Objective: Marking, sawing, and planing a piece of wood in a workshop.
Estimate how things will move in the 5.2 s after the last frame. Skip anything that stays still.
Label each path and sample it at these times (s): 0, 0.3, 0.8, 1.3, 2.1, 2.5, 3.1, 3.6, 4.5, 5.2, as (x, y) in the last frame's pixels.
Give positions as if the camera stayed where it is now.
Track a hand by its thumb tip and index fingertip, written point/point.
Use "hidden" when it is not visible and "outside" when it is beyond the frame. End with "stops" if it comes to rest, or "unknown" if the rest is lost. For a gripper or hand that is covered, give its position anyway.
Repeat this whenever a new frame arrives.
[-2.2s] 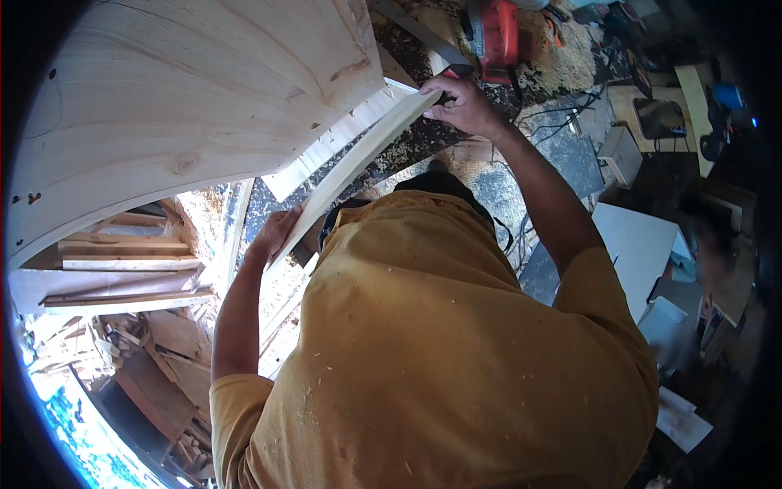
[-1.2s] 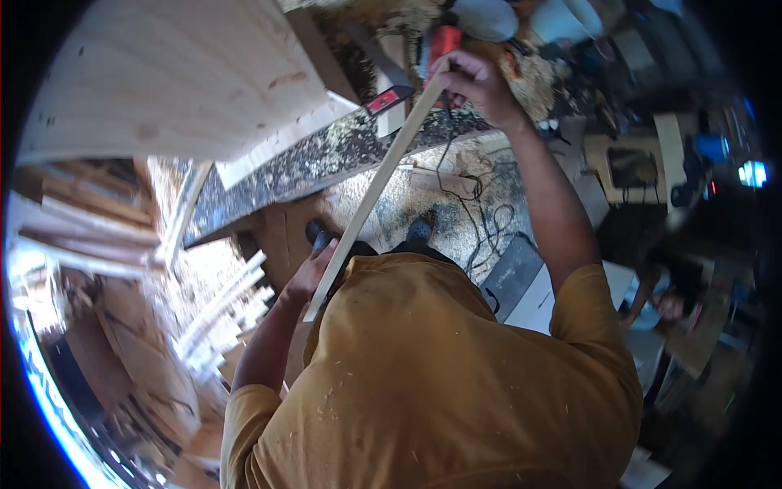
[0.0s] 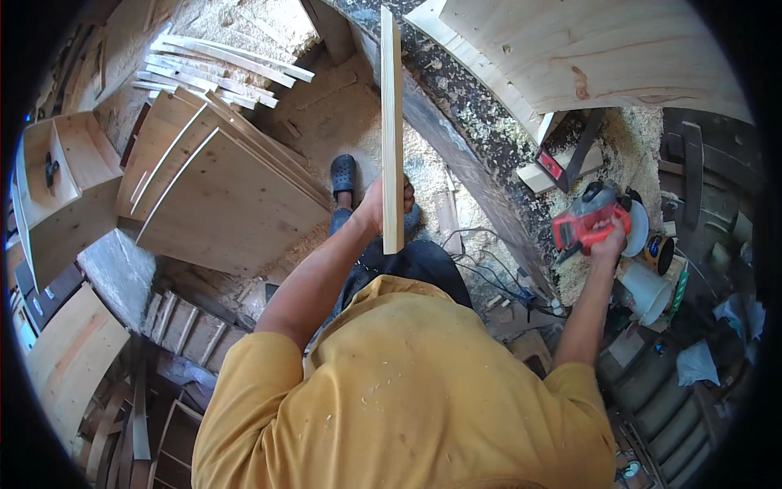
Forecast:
long pale wooden board with mitred end: (392, 132) (406, 137) (420, 138) (414, 121) (406, 124) (418, 152) (397, 101) (422, 209) (417, 228) (420, 237)
red electric hand planer: (589, 222) (560, 255) (470, 237) (449, 201) (405, 112) (372, 34) (419, 163) (388, 73) (398, 100) (389, 90)
left hand: (401, 174)/(403, 185) (426, 169)/(426, 180) (444, 173)/(454, 168) (440, 185)/(455, 184) (424, 168)/(444, 169) (427, 183)/(430, 197) (424, 165)/(447, 158) (426, 187)/(431, 190) (421, 178)/(441, 172) (415, 190)/(428, 187)
right hand: (614, 212)/(612, 213) (577, 278)/(577, 275) (483, 278)/(490, 257) (461, 241)/(470, 223) (419, 135)/(429, 128) (388, 27)/(391, 33) (429, 200)/(441, 191) (400, 88)/(409, 91) (406, 133)/(416, 126) (394, 119)/(405, 112)

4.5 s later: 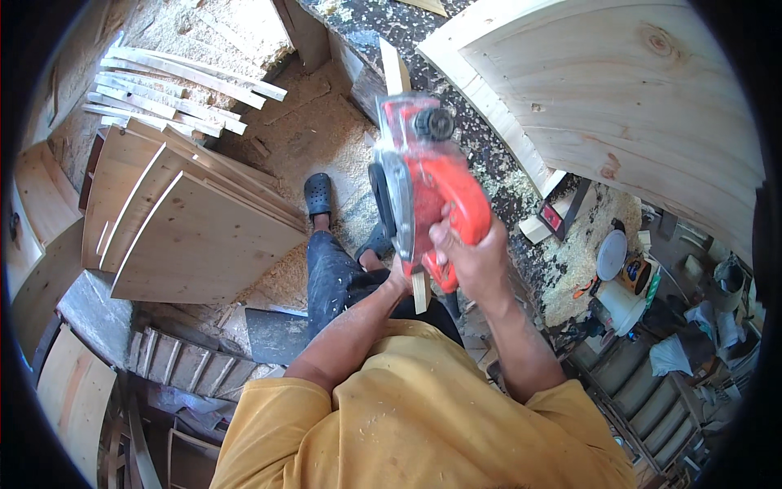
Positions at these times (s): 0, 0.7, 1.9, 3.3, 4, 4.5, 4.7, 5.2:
long pale wooden board with mitred end: (419, 286) (419, 289) (323, 140) (482, 104) (483, 105) (479, 109) (474, 102) (470, 102)
red electric hand planer: (428, 189) (423, 185) (519, 296) (486, 357) (487, 359) (490, 355) (504, 345) (564, 280)
left hand: (422, 233)/(441, 224) (412, 238)/(425, 235) (263, 208)/(253, 204) (456, 58)/(443, 46) (456, 58)/(447, 43) (450, 55)/(433, 38) (444, 51)/(431, 32) (445, 52)/(434, 30)
right hand: (434, 229)/(442, 214) (425, 220)/(433, 204) (536, 325)/(540, 319) (503, 372)/(498, 371) (507, 369)/(497, 371) (508, 365)/(502, 365) (520, 356)/(517, 354) (578, 284)/(574, 285)

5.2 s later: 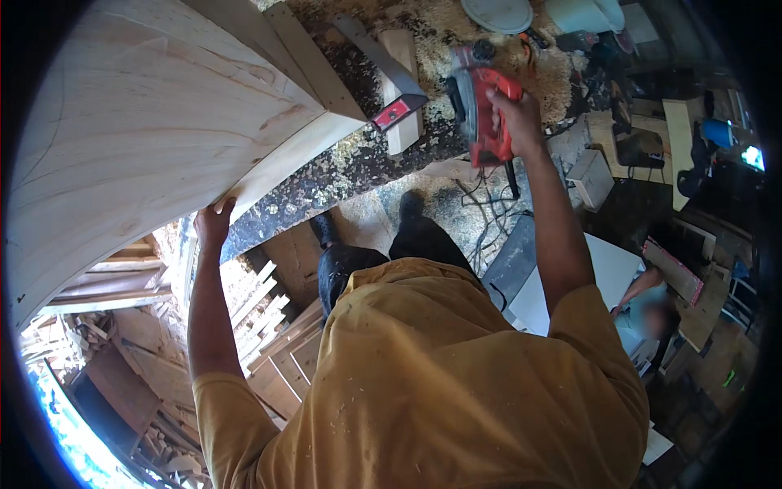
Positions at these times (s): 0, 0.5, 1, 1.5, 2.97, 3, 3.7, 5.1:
red electric hand planer: (485, 105) (480, 79) (479, 93) stops
left hand: (233, 199)/(220, 197) (230, 203)/(218, 201) (232, 203)/(222, 200) (232, 199)/(221, 197) (245, 190)/(257, 187) (246, 189)/(258, 186) (251, 183)/(260, 181) (229, 200)/(224, 198)
right hand: (490, 95)/(493, 97) (436, 93)/(452, 81) (338, 120)/(352, 108) (346, 119)/(352, 95) (357, 109)/(363, 89) (358, 109)/(364, 89) (364, 119)/(362, 96) (360, 118)/(365, 95)

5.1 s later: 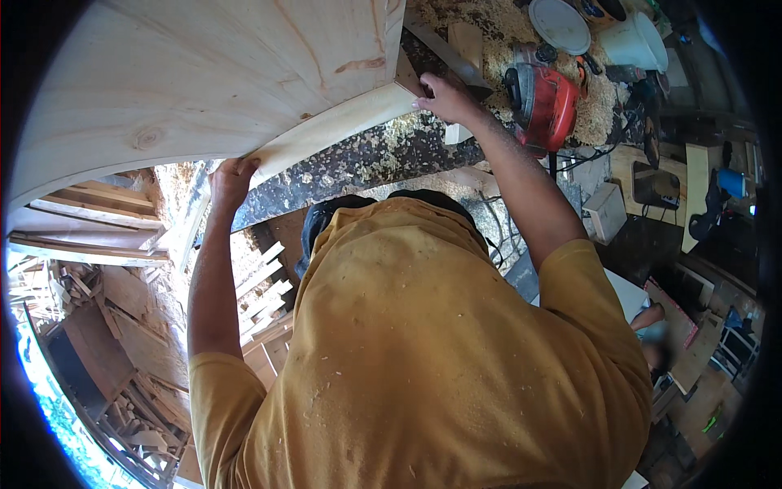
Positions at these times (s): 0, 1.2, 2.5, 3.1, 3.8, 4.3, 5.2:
long pale wooden board with mitred end: (313, 134) (336, 158) (473, 231) (472, 214) (458, 211) (463, 192) (401, 178)
left hand: (256, 161)/(249, 159) (257, 213)/(251, 200) (435, 263)/(440, 234) (456, 210)/(463, 207) (439, 214)/(447, 205) (442, 200)/(441, 180) (403, 213)/(386, 151)
right hand: (416, 102)/(424, 82) (450, 121)/(434, 115) (509, 261)/(490, 232) (464, 278)/(502, 137) (476, 192)/(499, 142) (493, 181)/(511, 156) (544, 99)/(558, 93)

